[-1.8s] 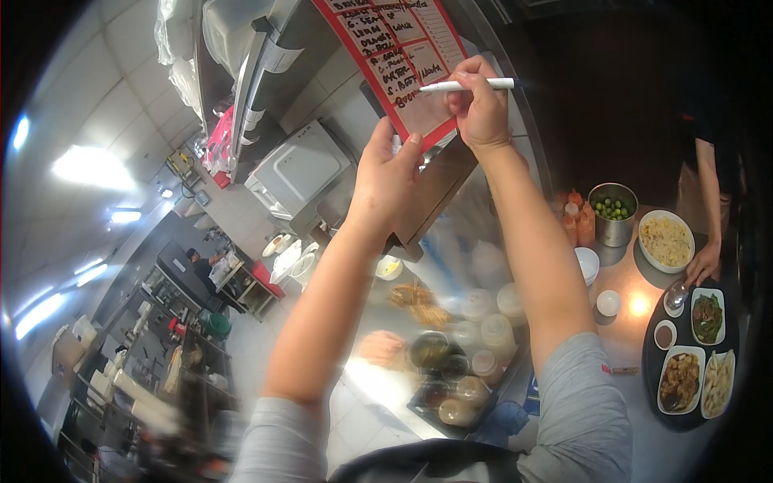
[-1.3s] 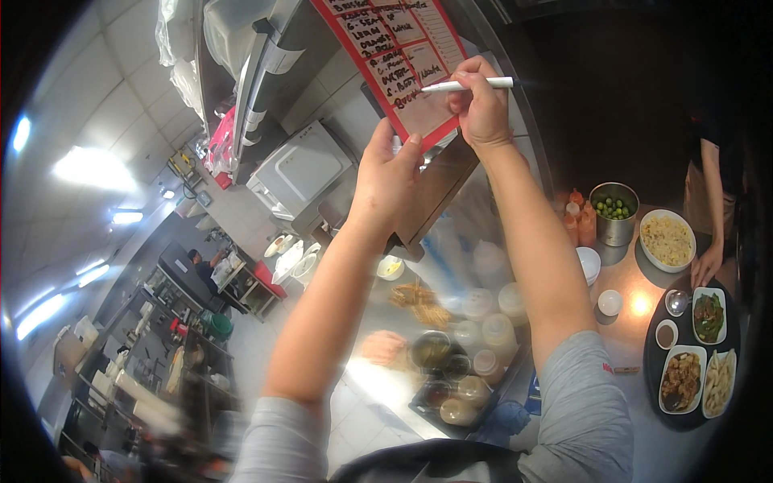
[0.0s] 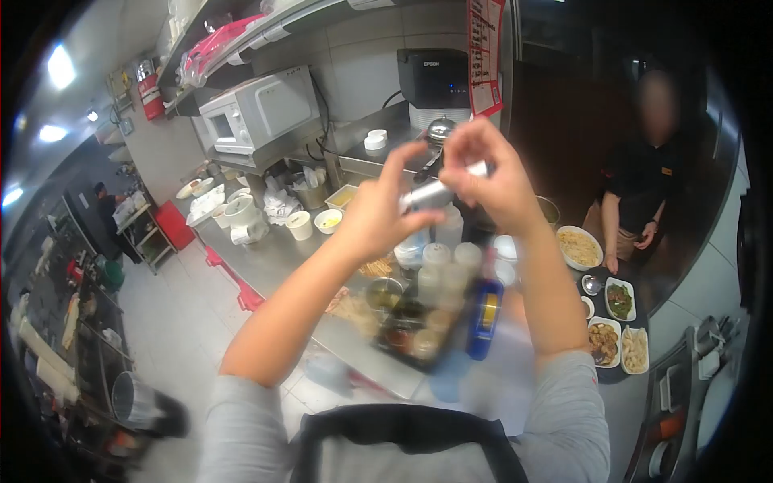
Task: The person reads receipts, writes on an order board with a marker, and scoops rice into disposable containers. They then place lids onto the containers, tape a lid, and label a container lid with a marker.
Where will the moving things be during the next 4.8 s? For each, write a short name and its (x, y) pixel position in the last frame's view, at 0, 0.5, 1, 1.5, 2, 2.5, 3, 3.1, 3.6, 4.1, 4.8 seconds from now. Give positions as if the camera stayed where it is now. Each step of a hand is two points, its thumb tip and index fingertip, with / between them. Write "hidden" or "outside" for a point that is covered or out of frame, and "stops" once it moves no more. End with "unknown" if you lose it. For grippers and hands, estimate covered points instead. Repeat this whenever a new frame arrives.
white marker pen: (442, 186) (190, 349) hidden hidden hidden hidden hidden hidden hidden hidden hidden
large white rice bowl: hidden (203, 187) (203, 187) (203, 187) (203, 187) (203, 187) (203, 187) (202, 187) (185, 179) (177, 229) (237, 283)
translucent plastic rice paddle: hidden hidden hidden hidden hidden (199, 186) (199, 186) (199, 186) (181, 177) (170, 227) (219, 282)
left hand: (441, 219)/(418, 147) (180, 378)/(160, 299) (140, 297)/(129, 273) (177, 239)/(171, 224) (146, 241)/(145, 233) (124, 239)/(124, 234) (122, 231)/(121, 231) (122, 232)/(122, 232) (144, 205)/(146, 204) (160, 200)/(164, 197) (175, 242)/(182, 241)
right hand: (442, 183)/(448, 164) (228, 358)/(227, 358) (441, 126)/(445, 118) (408, 99)/(412, 86) (160, 172)/(161, 166) (158, 169)/(158, 167) (210, 187)/(213, 187) (209, 188)/(212, 189) (188, 183)/(191, 185) (164, 238)/(170, 237) (205, 284)/(214, 289)

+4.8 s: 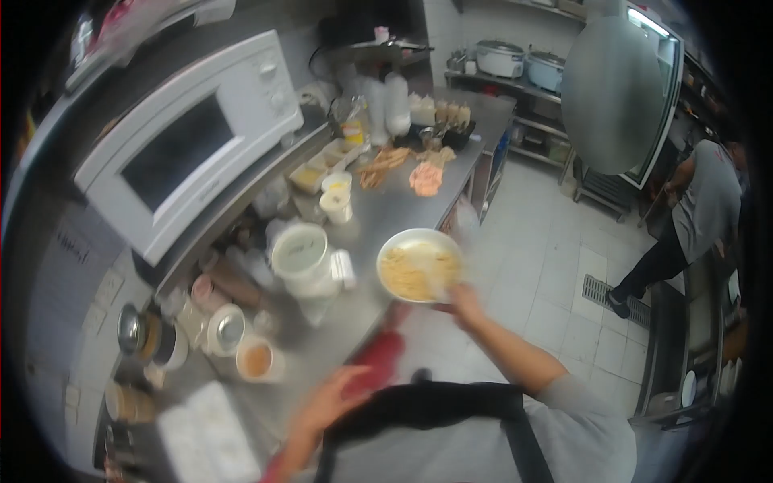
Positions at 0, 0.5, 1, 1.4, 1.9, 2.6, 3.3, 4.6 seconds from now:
large white rice bowl: (420, 267) (394, 184) stops
translucent plastic rice paddle: (432, 274) (403, 194) hidden hidden hidden hidden hidden hidden
left hand: (368, 397)/(368, 370) (424, 293)/(427, 274) (601, 271)/(607, 261) (651, 289)/(658, 287) (700, 354)/(705, 363) (687, 433)/(687, 438) unknown
right hand: (445, 289)/(445, 281) (456, 248)/(452, 254) (597, 435)/(598, 434) (576, 414)/(573, 415) outside unknown

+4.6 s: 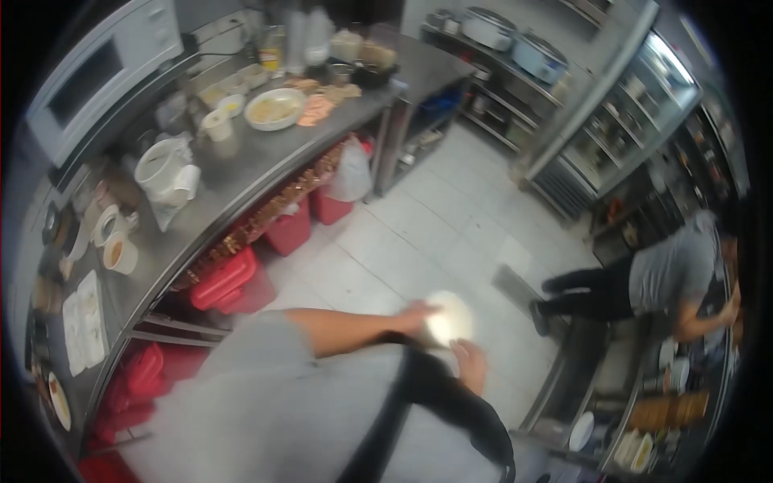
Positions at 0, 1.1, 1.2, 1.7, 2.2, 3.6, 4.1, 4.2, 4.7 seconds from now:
translucent plastic rice paddle: hidden (281, 82) (280, 82) (295, 97) (286, 102) (252, 70) (256, 88) (260, 92) (262, 85)
white paper takeout container: (446, 320) (223, 134) (227, 123) (236, 108) (234, 106) (227, 126) (228, 132) stops
left hand: (442, 306)/(429, 299) (207, 149)/(221, 146) (211, 136)/(225, 135) (220, 116)/(233, 119) (221, 115)/(231, 120) (214, 133)/(215, 147) (213, 141)/(217, 153) (213, 143)/(216, 155) (264, 126)/(254, 136)
right hand: (444, 361)/(453, 344) (294, 68)/(284, 73) (293, 64)/(287, 69) (302, 88)/(303, 87) (291, 95)/(293, 95) (268, 56)/(265, 54) (272, 73)/(265, 77) (274, 76)/(268, 79) (282, 67)/(276, 70)

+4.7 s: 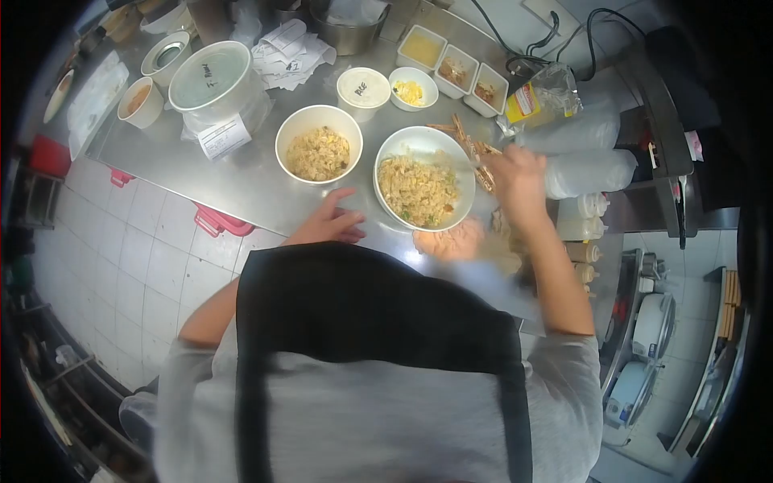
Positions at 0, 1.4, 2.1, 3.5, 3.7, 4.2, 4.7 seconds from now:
translucent plastic rice paddle: (444, 147) (453, 179) (339, 124) (427, 181) (468, 171) (441, 204) (433, 190)
left hand: (355, 211)/(348, 188) (293, 164)/(281, 159) (293, 158)/(282, 154) (379, 186)/(363, 174) (383, 188)/(370, 168) (401, 194)/(381, 165) (384, 197)/(367, 175)
right hand: (496, 169)/(486, 161) (484, 202)/(482, 191) (383, 129)/(370, 125) (478, 186)/(473, 177) (509, 185)/(503, 177) (457, 215)/(454, 206) (458, 206)/(455, 197)

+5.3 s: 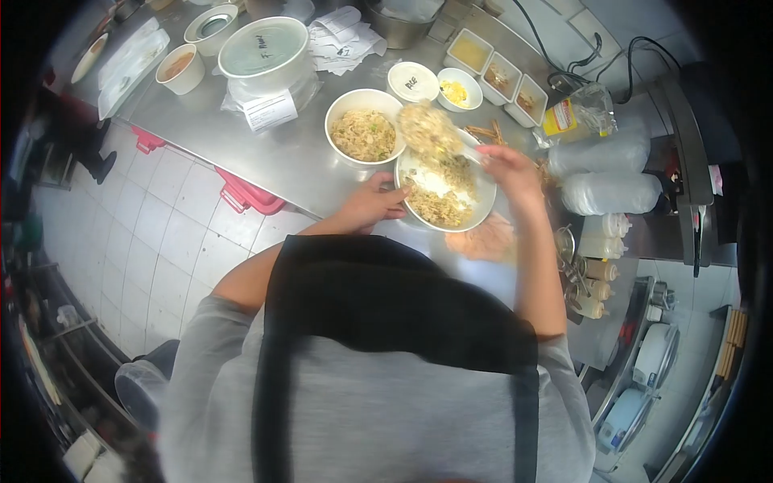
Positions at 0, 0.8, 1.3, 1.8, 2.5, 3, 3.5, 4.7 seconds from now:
large white rice bowl: (444, 181) (445, 179) (451, 177) (460, 178) (387, 160) (224, 211) (285, 122) (329, 143)
translucent plastic rice paddle: (442, 138) (442, 113) (460, 181) (479, 160) (414, 134) (210, 195) (320, 119) (349, 117)
left hand: (408, 189)/(397, 181) (412, 191)/(400, 178) (423, 187)/(411, 159) (432, 166)/(416, 160) (317, 158)/(321, 157) (178, 251)/(184, 240) (212, 143)/(227, 135) (255, 149)/(263, 134)
right hand: (481, 161)/(477, 151) (497, 139)/(492, 128) (516, 192)/(507, 178) (518, 185)/(513, 171) (489, 156)/(469, 136) (273, 153)/(239, 162) (404, 94)/(382, 87) (396, 123)/(392, 119)

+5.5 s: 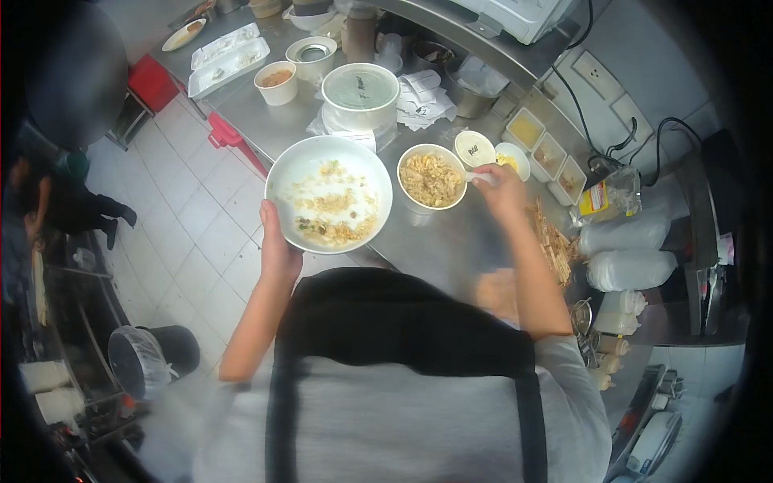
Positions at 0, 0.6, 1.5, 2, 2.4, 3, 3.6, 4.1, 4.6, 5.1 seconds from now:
large white rice bowl: (329, 194) (319, 185) (405, 137) (434, 125) (440, 130) (447, 131) (447, 131) (456, 129) (453, 130) (450, 127)
translucent plastic rice paddle: (447, 178) (445, 180) (424, 144) (461, 147) (459, 145) (473, 135) (476, 146) (454, 161) (459, 170) (452, 143)
left hand: (263, 201)/(284, 191) (254, 194)/(270, 182) (354, 126)/(349, 108) (399, 108)/(387, 90) (411, 113)/(398, 92) (420, 117)/(406, 89) (421, 119)/(412, 88) (435, 122)/(425, 87) (433, 129)/(420, 89) (430, 131)/(415, 87)
right hand: (480, 182)/(480, 172) (480, 187)/(477, 179) (484, 163)/(470, 150) (509, 172)/(496, 144) (504, 174)/(497, 145) (497, 172)/(495, 153) (505, 177)/(503, 164) (490, 182)/(487, 179) (499, 176)/(497, 169) (484, 169)/(482, 163)

